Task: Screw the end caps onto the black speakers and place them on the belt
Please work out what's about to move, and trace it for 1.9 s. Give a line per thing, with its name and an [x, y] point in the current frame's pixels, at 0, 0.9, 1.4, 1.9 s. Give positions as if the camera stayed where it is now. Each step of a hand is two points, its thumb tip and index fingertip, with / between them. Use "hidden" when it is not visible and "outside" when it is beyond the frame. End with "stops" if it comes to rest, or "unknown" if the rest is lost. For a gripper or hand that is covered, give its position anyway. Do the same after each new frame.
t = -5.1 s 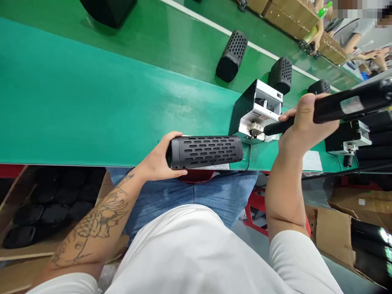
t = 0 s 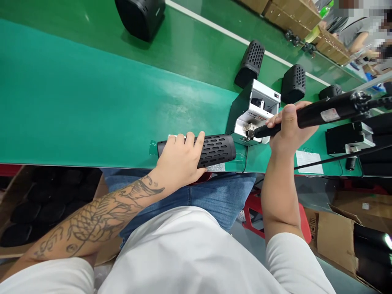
black electric screwdriver: [309, 115] [287, 173] [271, 161] hidden
right hand: [291, 103]/[292, 110] [221, 179]/[240, 166] [205, 185]/[221, 169] unknown

